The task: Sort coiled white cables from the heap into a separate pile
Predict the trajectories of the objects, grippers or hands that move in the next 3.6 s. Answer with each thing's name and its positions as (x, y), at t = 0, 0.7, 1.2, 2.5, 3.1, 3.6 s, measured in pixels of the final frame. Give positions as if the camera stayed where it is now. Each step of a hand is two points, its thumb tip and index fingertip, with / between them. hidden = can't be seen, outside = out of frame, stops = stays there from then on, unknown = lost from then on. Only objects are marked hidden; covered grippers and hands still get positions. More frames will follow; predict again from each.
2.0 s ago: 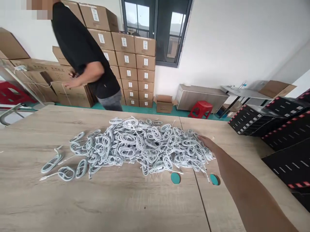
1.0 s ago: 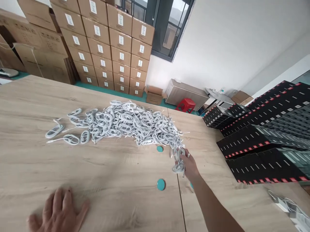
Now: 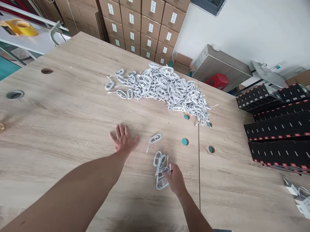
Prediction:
bunch of coiled white cables: (161, 171) (153, 196) hidden hidden hidden hidden
bunch of coiled white cables: hidden hidden hidden (199, 115) (200, 123) (199, 127)
right hand: (166, 172)/(166, 166) (162, 179)/(152, 163) (154, 151)/(148, 138) (199, 111)/(201, 111) (210, 122)/(212, 123) (203, 135)/(205, 132)

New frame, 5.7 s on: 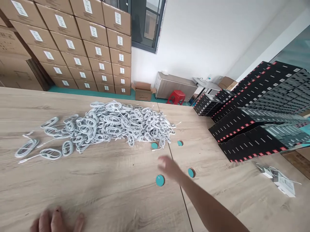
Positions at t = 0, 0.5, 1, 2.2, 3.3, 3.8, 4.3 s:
coiled white cable: (162, 142) (170, 153) hidden hidden hidden hidden hidden
right hand: (162, 157)/(162, 149) (170, 153)/(172, 155) (157, 201)/(152, 185) (144, 175)/(145, 163) (144, 146)/(143, 138) outside/(127, 212) (137, 148)/(139, 147)

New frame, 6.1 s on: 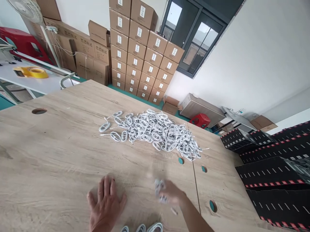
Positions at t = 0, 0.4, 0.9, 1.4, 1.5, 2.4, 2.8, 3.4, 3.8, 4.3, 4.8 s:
coiled white cable: (157, 146) (158, 148) (149, 191) (157, 168) (149, 177) (130, 223) hidden hidden hidden hidden hidden
coiled white cable: hidden hidden (157, 178) (157, 178) (157, 178) (157, 178) (125, 216) stops
coiled white cable: hidden hidden hidden hidden hidden hidden hidden (159, 142) (152, 191) (145, 208) (145, 208)
coiled white cable: hidden hidden hidden hidden hidden hidden hidden hidden hidden (157, 138) (164, 146)
left hand: (120, 193)/(111, 180) (103, 182)/(90, 176) (106, 181)/(92, 175) (107, 181)/(92, 176) (107, 181)/(92, 176) (107, 183)/(93, 176) (105, 182)/(91, 177) (104, 185)/(92, 179) stops
right hand: (156, 210)/(156, 203) (156, 150)/(159, 146) (155, 189)/(152, 186) (160, 168)/(160, 168) (156, 168)/(158, 170) outside/(135, 230) (146, 220)/(140, 214) (156, 144)/(157, 141) (151, 191)/(151, 190) (156, 144)/(153, 140) (161, 148)/(160, 149)

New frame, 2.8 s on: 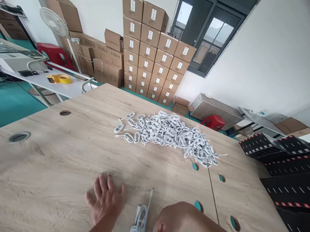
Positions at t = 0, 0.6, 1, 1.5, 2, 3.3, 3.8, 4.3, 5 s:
coiled white cable: hidden (171, 143) (166, 195) (159, 213) (159, 213) hidden hidden hidden hidden
coiled white cable: hidden hidden hidden (169, 139) (178, 149) (157, 213) hidden hidden hidden
right hand: (161, 226)/(154, 218) (169, 146)/(169, 142) (166, 196)/(164, 194) (168, 145)/(165, 141) (175, 151)/(173, 151) (167, 211)/(164, 205) (182, 151)/(186, 148) (164, 158)/(164, 150) (179, 145)/(179, 143)

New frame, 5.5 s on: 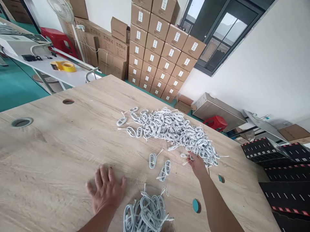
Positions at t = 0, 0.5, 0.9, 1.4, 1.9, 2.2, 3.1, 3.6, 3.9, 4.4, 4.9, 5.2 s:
coiled white cable: (153, 160) (153, 160) (153, 160) (153, 160) (153, 160) (132, 185) (132, 197) (132, 197) (132, 197) hidden hidden hidden
coiled white cable: (188, 157) (187, 159) (187, 159) (162, 194) hidden hidden hidden hidden hidden hidden hidden hidden
coiled white cable: (173, 148) (173, 148) (173, 148) (173, 148) (159, 154) hidden hidden hidden hidden hidden hidden hidden
bunch of coiled white cables: hidden hidden hidden hidden hidden hidden (165, 135) (157, 133) (149, 193) (133, 203) (133, 203) hidden
coiled white cable: hidden hidden hidden hidden hidden hidden hidden hidden hidden (169, 139) (167, 175) (149, 187)
left hand: (121, 175)/(110, 167) (121, 175)/(109, 167) (121, 175)/(109, 167) (120, 176)/(109, 167) (120, 177)/(108, 168) (120, 178)/(109, 169) (120, 180)/(108, 170) (120, 182)/(108, 171) (120, 179)/(109, 169) stops
right hand: (189, 151)/(188, 151) (175, 159)/(173, 154) (170, 170)/(166, 169) (167, 180)/(163, 173) (162, 156)/(161, 150) (139, 194)/(140, 195) (162, 133)/(161, 134) (155, 130)/(155, 131) (156, 179)/(154, 171) (167, 141)/(166, 138) (167, 163)/(162, 164) (160, 144)/(159, 138)

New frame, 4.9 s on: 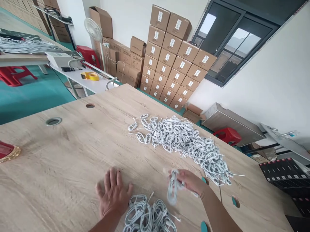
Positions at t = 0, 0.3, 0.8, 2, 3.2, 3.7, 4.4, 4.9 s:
coiled white cable: (173, 186) (154, 196) (154, 196) hidden hidden hidden hidden hidden
coiled white cable: hidden (168, 147) (161, 138) (154, 198) (154, 198) (154, 198) hidden hidden
bunch of coiled white cables: hidden hidden hidden (167, 145) (166, 143) (177, 168) (139, 197) (136, 199)
right hand: (174, 172)/(169, 172) (168, 152)/(167, 145) (160, 141)/(162, 138) (166, 141)/(168, 139) (163, 142)/(165, 137) (176, 173)/(174, 164) (177, 151)/(176, 147) (138, 202)/(137, 185)

